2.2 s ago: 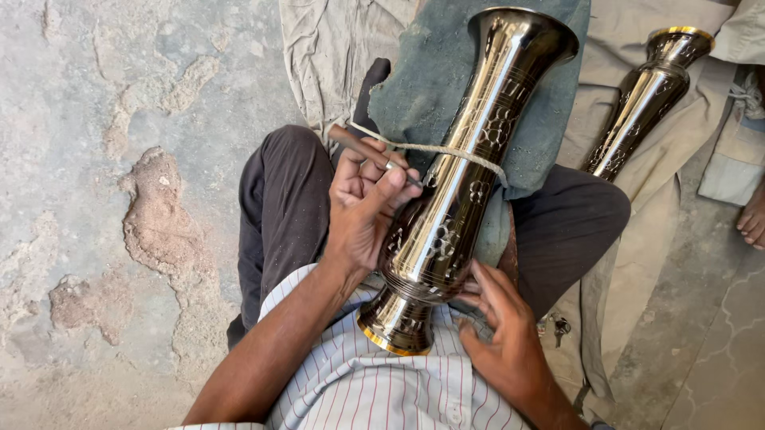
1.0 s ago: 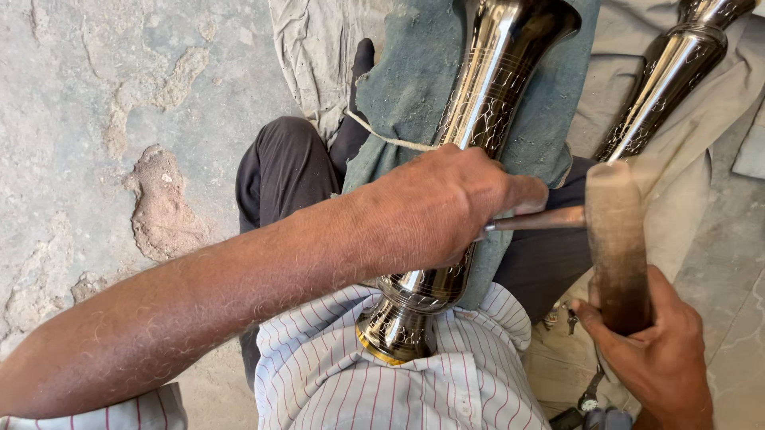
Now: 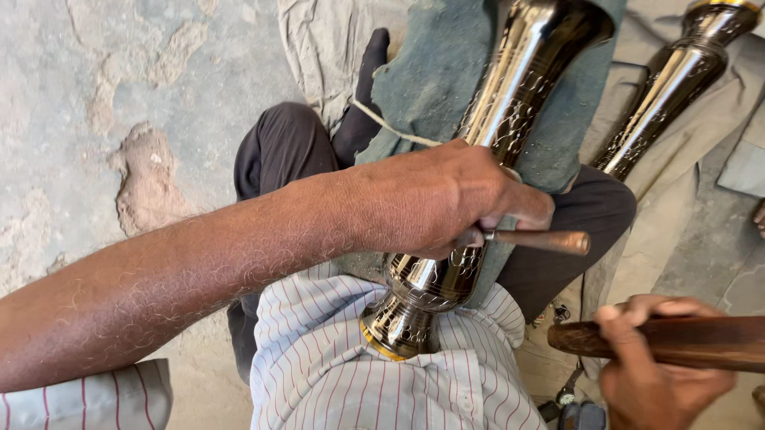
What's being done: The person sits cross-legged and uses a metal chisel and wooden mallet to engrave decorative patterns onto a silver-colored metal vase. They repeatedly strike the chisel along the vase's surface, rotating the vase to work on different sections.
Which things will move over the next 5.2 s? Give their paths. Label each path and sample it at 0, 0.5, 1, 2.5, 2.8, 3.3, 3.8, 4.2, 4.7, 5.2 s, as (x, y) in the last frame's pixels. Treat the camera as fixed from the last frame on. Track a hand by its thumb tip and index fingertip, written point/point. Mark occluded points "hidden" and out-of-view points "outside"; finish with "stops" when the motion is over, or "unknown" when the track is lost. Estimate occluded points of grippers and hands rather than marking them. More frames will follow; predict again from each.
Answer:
small metal chisel with brown handle: (526, 239) (482, 187) (439, 189) (521, 273) (518, 267) (499, 220) (430, 193) (440, 196) (496, 191) (519, 213)
dark wooden stick mallet: (675, 342) (726, 105) (734, 34) (691, 364) (644, 319) (647, 232) (567, 137) (581, 118) (720, 197) (708, 200)
left hand: (487, 231)/(541, 221) (458, 222)/(481, 180) (452, 226)/(440, 193) (502, 252)/(546, 267) (484, 254)/(529, 256) (470, 233)/(503, 213) (437, 234)/(426, 191) (448, 233)/(442, 184) (468, 229)/(493, 182) (481, 237)/(517, 197)
right hand: (598, 306)/(629, 305) (641, 204)/(658, 159) (643, 125)/(642, 109) (589, 346)/(612, 350) (596, 330)/(627, 326) (649, 295)/(674, 289) (610, 134)/(636, 106) (630, 140)/(647, 113) (654, 225)/(679, 202) (647, 247)/(669, 211)

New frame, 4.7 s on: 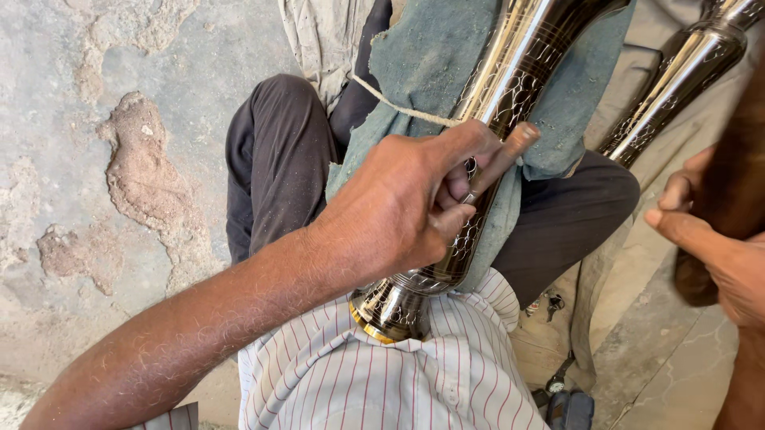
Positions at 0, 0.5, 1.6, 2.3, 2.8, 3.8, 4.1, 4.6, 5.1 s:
small metal chisel with brown handle: (495, 168) (519, 192) (511, 276) (495, 210) (512, 234) (425, 186) (417, 187) (406, 168) (402, 177)
dark wooden stick mallet: (732, 185) (719, 187) (683, 363) (696, 337) (728, 304) (621, 60) (734, 25) (687, 21) (515, 85)
left hand: (464, 209)/(493, 158) (478, 217)/(517, 175) (477, 253)/(523, 269) (464, 240)/(514, 201) (471, 246)/(525, 222) (434, 227)/(426, 178) (430, 227)/(417, 186) (427, 210)/(406, 162) (428, 213)/(401, 189)
right hand: (659, 213)/(688, 190) (650, 235)/(677, 198) (649, 322)/(673, 324) (633, 320)/(683, 299) (643, 303)/(677, 279) (670, 188)/(628, 136) (638, 89)/(627, 82) (659, 102)/(642, 85) (627, 89)/(556, 28)

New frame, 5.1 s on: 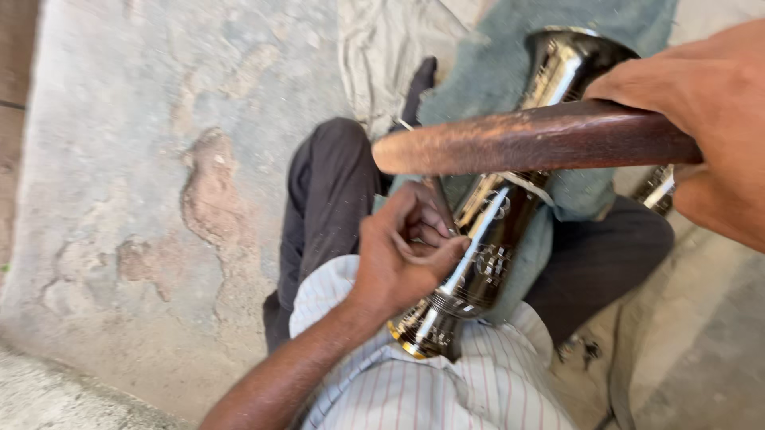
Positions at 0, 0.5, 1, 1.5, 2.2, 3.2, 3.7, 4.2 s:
small metal chisel with brown handle: (443, 209) (423, 202) (319, 186) (397, 222) (508, 213) (528, 230) (542, 275) (541, 309)
dark wooden stick mallet: (544, 139) (574, 108) (570, 226) (552, 254) (747, 280) (661, 215) (758, 344) outside
left hand: (465, 241)/(442, 219) (450, 229)/(428, 203) (343, 201)/(328, 181) (424, 259)/(413, 242) (494, 252)/(510, 197) (502, 263)/(531, 226) (506, 280)/(553, 266) (512, 285)/(558, 304)
right hand: (641, 146)/(578, 97) (657, 160)/(637, 123) (546, 221)/(554, 208) (540, 219)/(549, 194) (659, 292)/(694, 281) (678, 292)/(687, 252) (650, 334)/(673, 329) (660, 352)/(690, 361)

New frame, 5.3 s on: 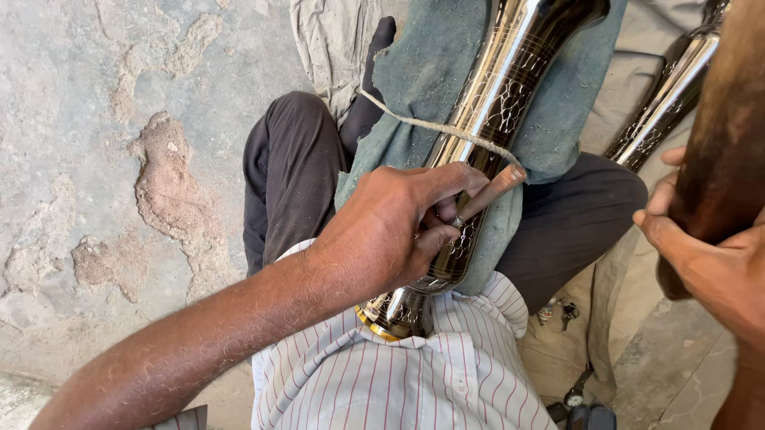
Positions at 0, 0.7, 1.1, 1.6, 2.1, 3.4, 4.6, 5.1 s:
small metal chisel with brown handle: (483, 198) (432, 197) (436, 191) (460, 195) (503, 219) (472, 208) (497, 275) (493, 234)
dark wooden stick mallet: (723, 143) (561, 143) (580, 94) (584, 151) (632, 221) (673, 279) (624, 331) (684, 295)
left hand: (447, 230)/(476, 186) (442, 235)/(434, 191) (445, 230)/(439, 171) (453, 239)/(464, 182) (466, 240)/(505, 206) (450, 233)/(477, 199) (470, 250)/(514, 259) (452, 243)/(502, 220)
right hand: (648, 211)/(677, 174) (682, 189)/(639, 157) (671, 184)/(656, 147) (641, 187)/(626, 130) (632, 270)/(649, 248) (592, 278)/(611, 276) (586, 295)/(613, 296) (620, 276)/(644, 280)

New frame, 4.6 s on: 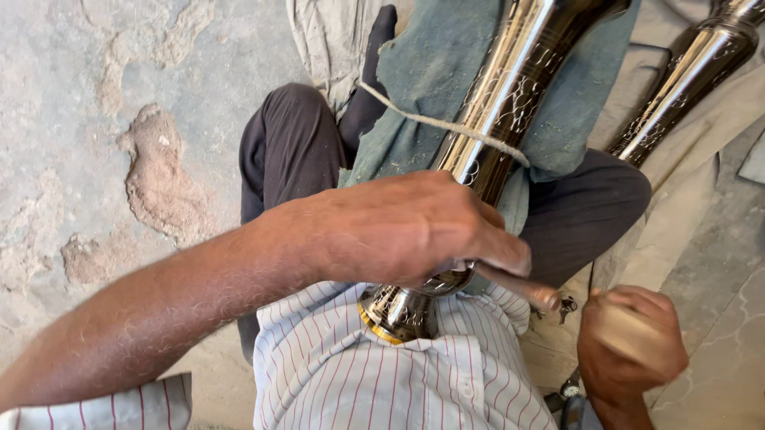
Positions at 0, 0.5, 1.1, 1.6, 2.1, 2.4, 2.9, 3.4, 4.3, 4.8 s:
small metal chisel with brown handle: (508, 282) (504, 239) (499, 212) (497, 211) (457, 210) (437, 215) (419, 212) (433, 216) (523, 237) (519, 286)
dark wooden stick mallet: (631, 334) (694, 299) (679, 292) (689, 250) (633, 107) (716, 101) (556, 115) (544, 162) (619, 241) (591, 319)
left hand: (479, 255)/(527, 267) (461, 248)/(514, 225) (470, 247)/(509, 195) (460, 246)/(499, 198) (450, 251)/(465, 192) (444, 250)/(438, 217) (449, 238)/(424, 211) (452, 242)/(432, 213) (478, 256)/(521, 222) (508, 267)/(538, 272)
right hand: (592, 296)/(621, 299) (628, 279)/(653, 283) (667, 274)/(678, 272) (637, 255)/(657, 235) (643, 184)/(644, 138) (663, 146)/(644, 110) (666, 186)/(648, 157) (660, 185)/(616, 127) (607, 275)/(623, 264) (570, 299)/(589, 300)

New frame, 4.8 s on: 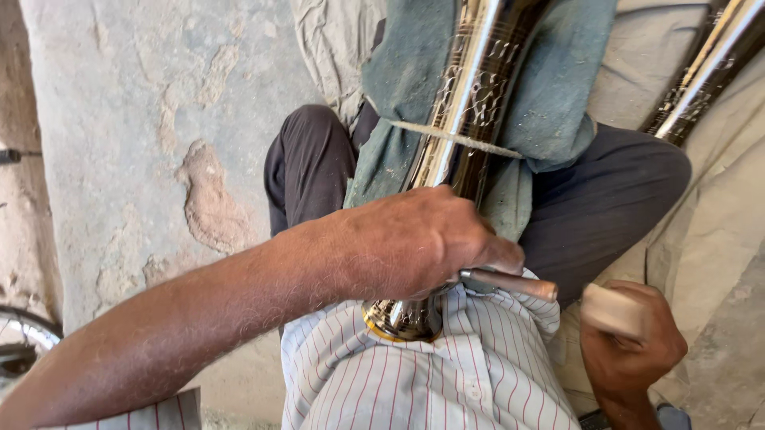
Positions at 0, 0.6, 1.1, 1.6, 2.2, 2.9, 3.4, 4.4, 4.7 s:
small metal chisel with brown handle: (504, 282) (448, 223) (446, 221) (414, 235) (432, 246) (497, 227) (509, 240) (541, 262) (475, 225)
dark wooden stick mallet: (618, 315) (692, 298) (598, 167) (544, 176) (535, 202) (711, 254) (695, 243) (664, 341) (683, 263)
left hand: (491, 264)/(525, 268) (447, 259)/(450, 219) (446, 260)/(453, 208) (440, 255)/(421, 241) (448, 253)/(433, 230) (465, 261)/(489, 224) (481, 254)/(512, 230) (503, 256)/(557, 257) (445, 256)/(474, 215)
right hand: (594, 294)/(613, 294) (671, 273)/(711, 251) (661, 212)/(648, 173) (669, 209)/(646, 162) (682, 216)/(631, 145) (655, 248)/(694, 215) (617, 293)/(633, 268) (574, 305)/(595, 310) (601, 285)/(615, 281)

